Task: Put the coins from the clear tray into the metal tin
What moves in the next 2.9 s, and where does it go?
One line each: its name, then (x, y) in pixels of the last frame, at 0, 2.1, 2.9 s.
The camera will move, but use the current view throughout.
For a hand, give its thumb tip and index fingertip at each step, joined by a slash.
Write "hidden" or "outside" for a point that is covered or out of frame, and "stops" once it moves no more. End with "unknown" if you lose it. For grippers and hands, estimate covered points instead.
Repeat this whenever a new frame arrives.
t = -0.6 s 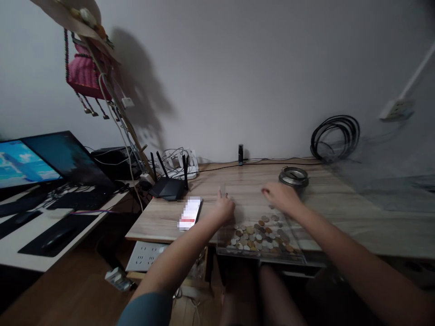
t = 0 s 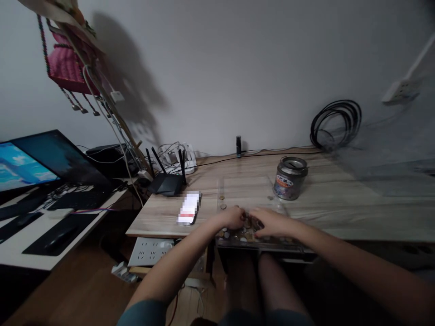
left hand: (241, 222)/(244, 219) (239, 240)/(248, 230) (253, 209)/(262, 207)
right hand: (257, 233)/(251, 223) (290, 239)/(285, 244) (254, 205)/(258, 212)

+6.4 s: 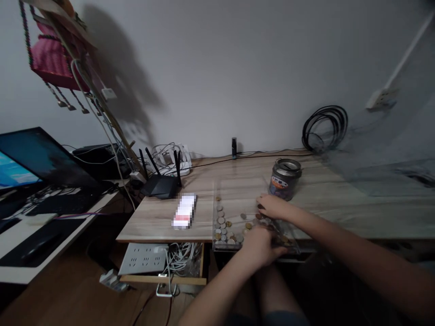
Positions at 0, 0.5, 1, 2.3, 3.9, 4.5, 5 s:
handful of coins: hidden hidden hidden (238, 219) (239, 219) (233, 217) (227, 217)
left hand: (290, 253)/(284, 247) (266, 244)/(253, 226) (250, 243)/(249, 234) (242, 214)/(241, 209) (241, 213)/(241, 209) (234, 211)/(233, 207) (228, 212)/(228, 204)
right hand: (261, 209)/(259, 208) (286, 244)/(281, 243) unknown

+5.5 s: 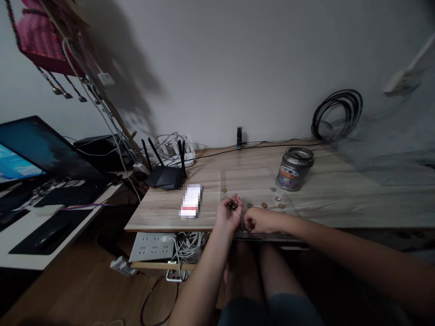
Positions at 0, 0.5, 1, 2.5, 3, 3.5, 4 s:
handful of coins: (232, 206) (227, 202) (224, 206) (235, 207) (236, 208) (241, 207) hidden
left hand: (234, 200)/(233, 194) (226, 196)/(226, 190) (224, 198)/(225, 193) (236, 200)/(237, 198) (236, 201)/(237, 199) (242, 202)/(245, 199) (241, 199)/(239, 198)
right hand: (254, 232)/(249, 234) (242, 231)/(238, 227) (238, 214)/(235, 213) (261, 216)/(257, 211) (254, 212)/(252, 208) (287, 152)/(286, 153) (242, 203)/(240, 200)

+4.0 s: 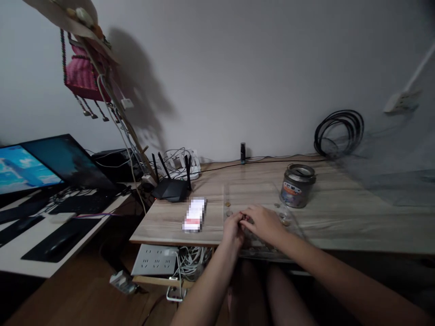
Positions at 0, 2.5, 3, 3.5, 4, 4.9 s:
left hand: (245, 214)/(242, 213) (254, 189)/(257, 186) (254, 188)/(261, 189) (253, 187)/(258, 187) (251, 189)/(256, 186) (252, 189)/(255, 184)
right hand: (245, 219)/(243, 216) (301, 166)/(300, 169) (268, 174)/(265, 177) (301, 168)/(305, 173) (298, 169)/(300, 174) (301, 168)/(300, 168)

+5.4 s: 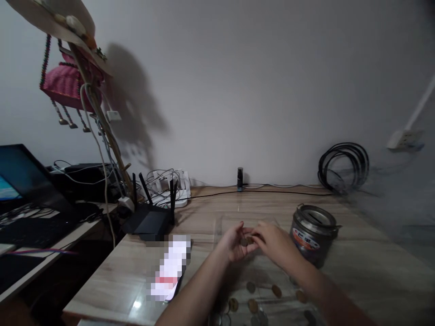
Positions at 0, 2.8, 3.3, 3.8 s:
left hand: (243, 222)/(255, 229) (228, 213)/(248, 216) (234, 212)/(248, 216) (270, 274)/(270, 269)

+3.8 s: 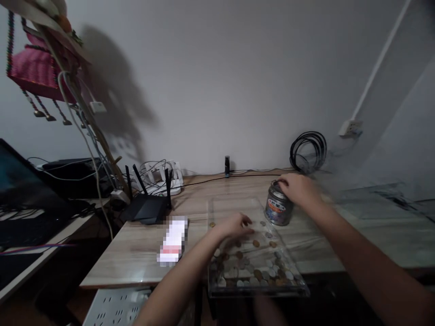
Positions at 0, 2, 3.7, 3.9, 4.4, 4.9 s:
left hand: (252, 231)/(252, 229) (233, 248)/(236, 248) (246, 232)/(254, 240) (244, 237)/(245, 241) (242, 240)/(245, 242) (247, 242)/(251, 244)
right hand: (276, 189)/(275, 191) (273, 237)/(267, 234) (255, 241)/(254, 238) (287, 273)/(277, 266) (296, 278)/(287, 277) unknown

